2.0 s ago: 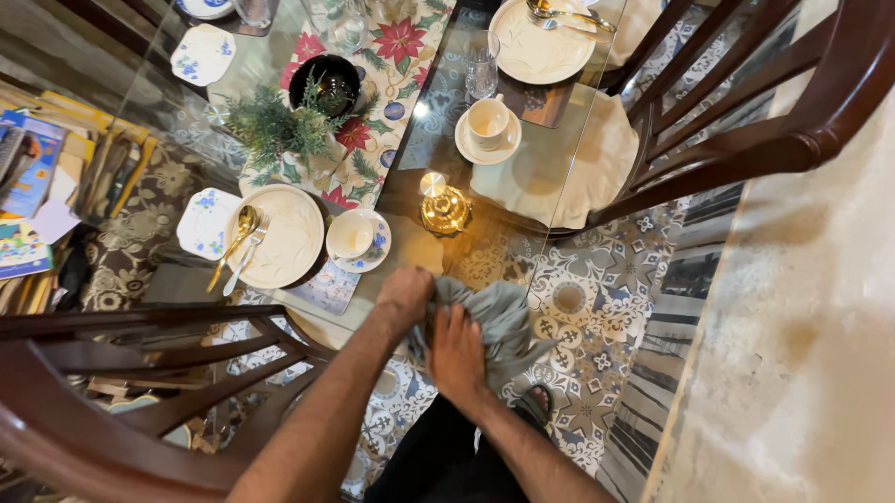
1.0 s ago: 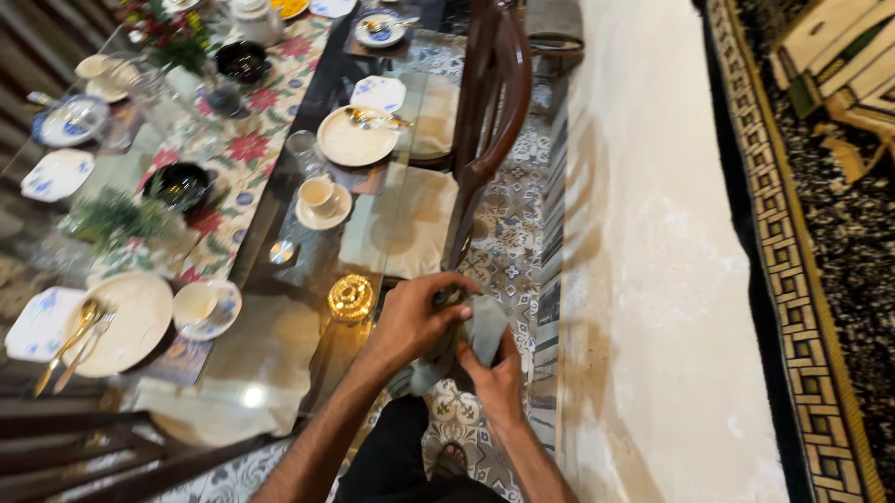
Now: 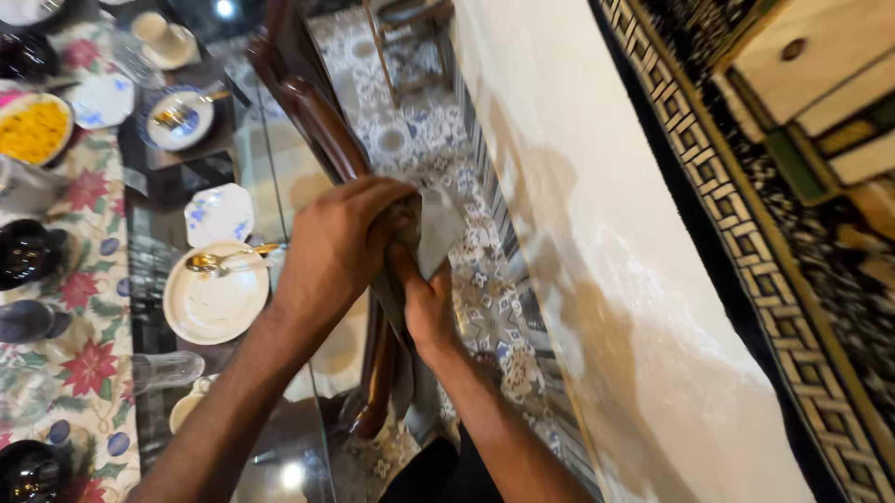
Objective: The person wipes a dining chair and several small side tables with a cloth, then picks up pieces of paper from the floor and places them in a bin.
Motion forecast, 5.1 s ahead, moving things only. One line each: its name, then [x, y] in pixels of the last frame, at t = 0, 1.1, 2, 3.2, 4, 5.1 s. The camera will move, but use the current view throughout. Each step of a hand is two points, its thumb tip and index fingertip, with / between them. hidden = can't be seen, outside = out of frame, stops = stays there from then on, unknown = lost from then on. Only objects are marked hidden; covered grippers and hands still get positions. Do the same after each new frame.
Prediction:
grey-green cloth: [417, 245] [430, 316] [435, 308] [397, 231] [384, 196] [401, 228]
left hand: [400, 215]/[408, 188] [464, 396]/[429, 360] [463, 354]/[435, 332] [457, 295]/[414, 275] [456, 241]/[404, 224] [428, 225]/[404, 224]
right hand: [398, 253]/[397, 228] [436, 365]/[433, 343] [445, 353]/[425, 331] [413, 270]/[396, 261] [400, 221]/[386, 211] [422, 238]/[406, 230]

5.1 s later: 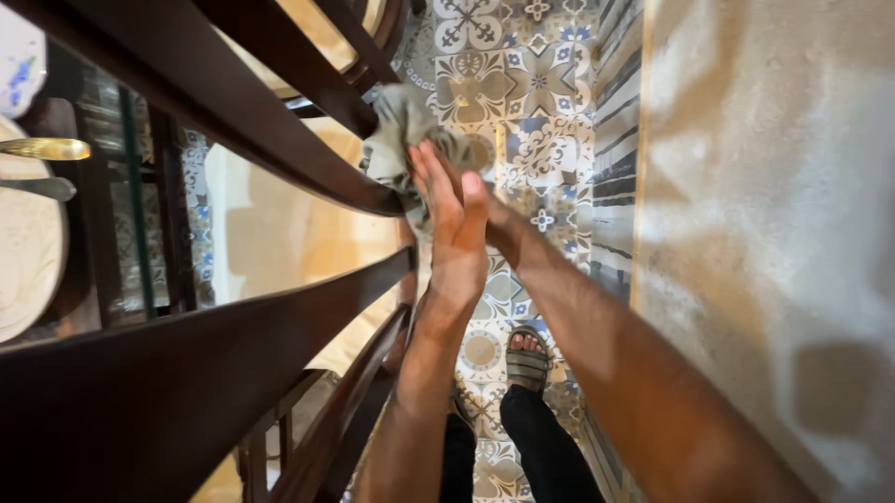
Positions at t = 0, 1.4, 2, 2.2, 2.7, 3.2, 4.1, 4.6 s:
grey-green cloth: [413, 147] outside outside outside outside outside outside outside
right hand: [453, 188]/[429, 149] outside outside outside outside outside outside outside

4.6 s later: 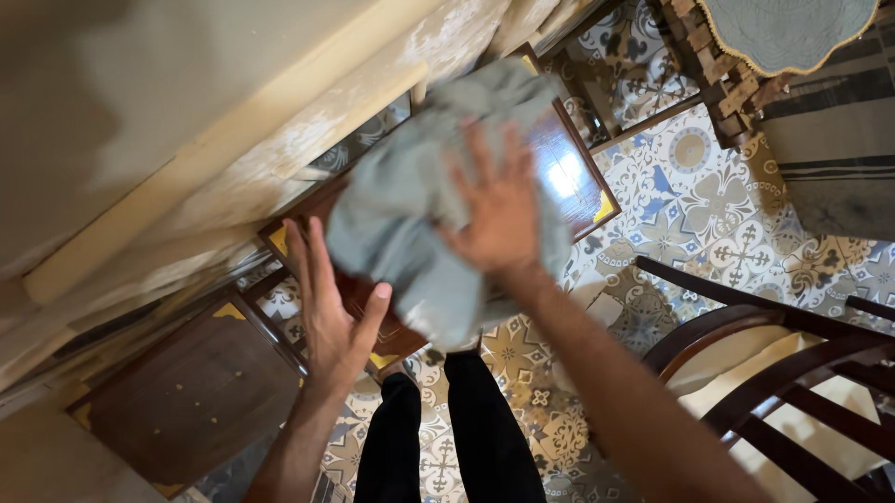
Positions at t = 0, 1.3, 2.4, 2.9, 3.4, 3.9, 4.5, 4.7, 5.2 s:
grey-green cloth: [441, 203] [467, 202] [515, 196] [331, 303] [268, 388] [94, 480] [146, 399] [61, 469] [176, 391]
left hand: [387, 283]/[307, 219] [286, 301]/[262, 248] [278, 314]/[261, 256] [259, 326]/[249, 269] outside [144, 482]/[100, 469] [129, 495]/[57, 491] [131, 494]/[79, 479] outside
right hand: [426, 214]/[438, 146] [439, 188]/[492, 107] [495, 184]/[501, 151] [327, 373]/[302, 340] [283, 398]/[253, 395] [109, 501]/[52, 488] [149, 412]/[121, 389] [71, 484]/[33, 459] [186, 400]/[145, 375]

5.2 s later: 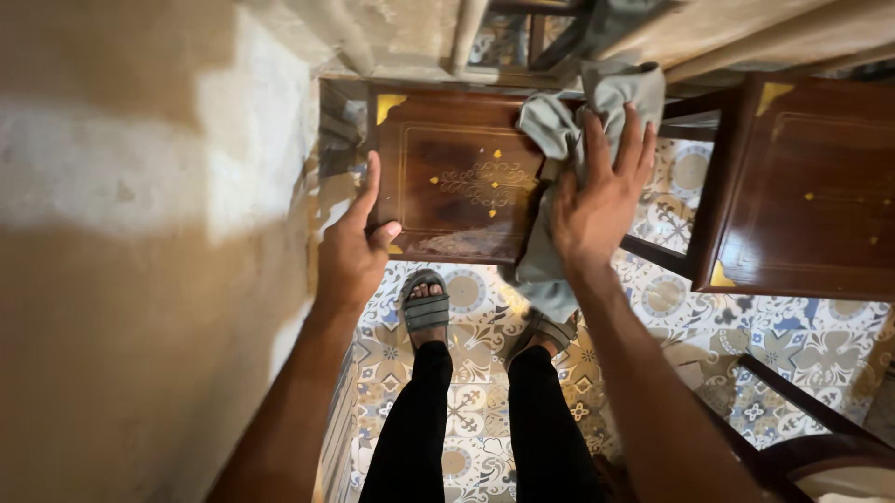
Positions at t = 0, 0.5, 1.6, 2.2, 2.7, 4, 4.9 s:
grey-green cloth: [587, 154] [411, 156] [477, 207] [421, 224] [543, 196] outside hidden
left hand: [396, 225]/[368, 149] [371, 213]/[374, 187] [375, 205]/[372, 166] [376, 210]/[371, 171] [393, 226]/[384, 206] outside unknown
right hand: [575, 171]/[584, 113] [390, 185]/[375, 142] [465, 257]/[464, 212] [414, 278]/[389, 241] [544, 202]/[568, 130] outside unknown

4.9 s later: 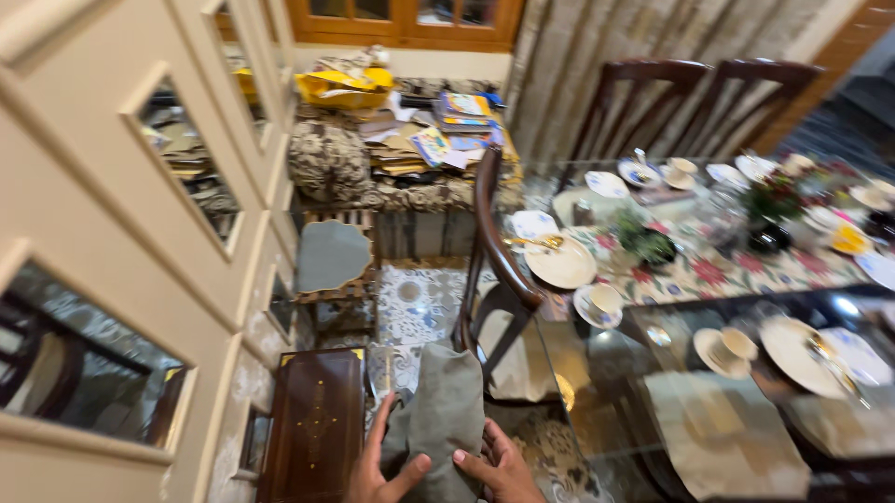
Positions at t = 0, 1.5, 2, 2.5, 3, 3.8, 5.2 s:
grey-green cloth: [441, 416] [370, 227] [352, 206] [366, 224] [368, 241] [370, 246] [286, 376]
crumpled off-white tissue: hidden hidden hidden hidden hidden [390, 262] [401, 282]
left hand: [421, 459]/[392, 397] [379, 230]/[376, 206] [359, 210]/[360, 193] [373, 233]/[369, 225] [385, 242]/[387, 237] [384, 248]/[385, 247] [402, 257]/[406, 249]
right hand: [459, 456]/[464, 410] [400, 227]/[395, 221] [384, 204]/[380, 205] [387, 229]/[384, 228] [391, 258]/[386, 258] [390, 266]/[388, 268] [411, 271]/[411, 269]

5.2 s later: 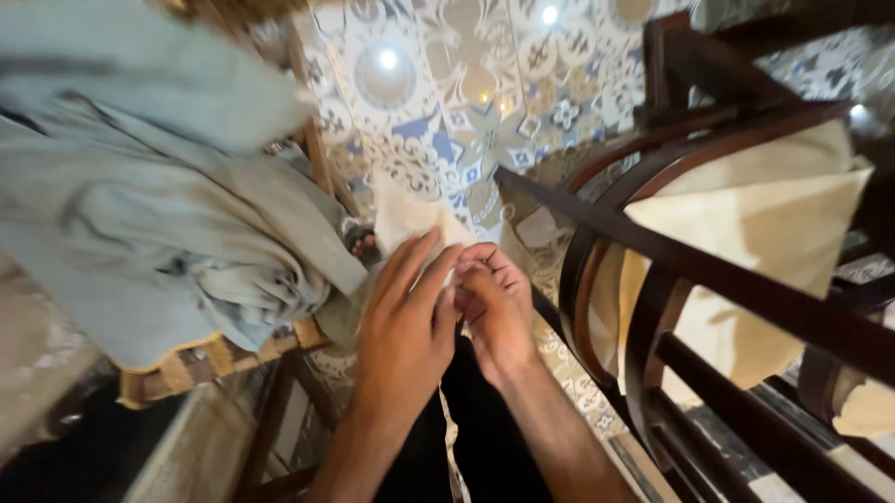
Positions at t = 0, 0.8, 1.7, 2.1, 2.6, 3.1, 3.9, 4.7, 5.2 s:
grey-green cloth: [189, 217] [189, 217] [189, 217] [189, 217] [189, 217] [189, 217] hidden hidden outside
crumpled off-white tissue: [414, 224] [446, 231] [447, 229] [446, 225] [485, 186] [278, 270] outside outside outside
square white paper slip: [536, 228] [536, 228] [536, 228] [497, 222] [491, 235] [299, 324] outside outside outside
left hand: [445, 289]/[451, 247] [440, 241]/[437, 235] [443, 234]/[442, 227] [444, 231]/[444, 223] [447, 223]/[473, 213] [292, 335]/[266, 310] outside outside outside
right hand: [467, 269]/[466, 262] [482, 263]/[492, 252] [505, 240]/[521, 226] [492, 249]/[494, 233] [508, 237]/[515, 231] [331, 247]/[347, 174] unknown

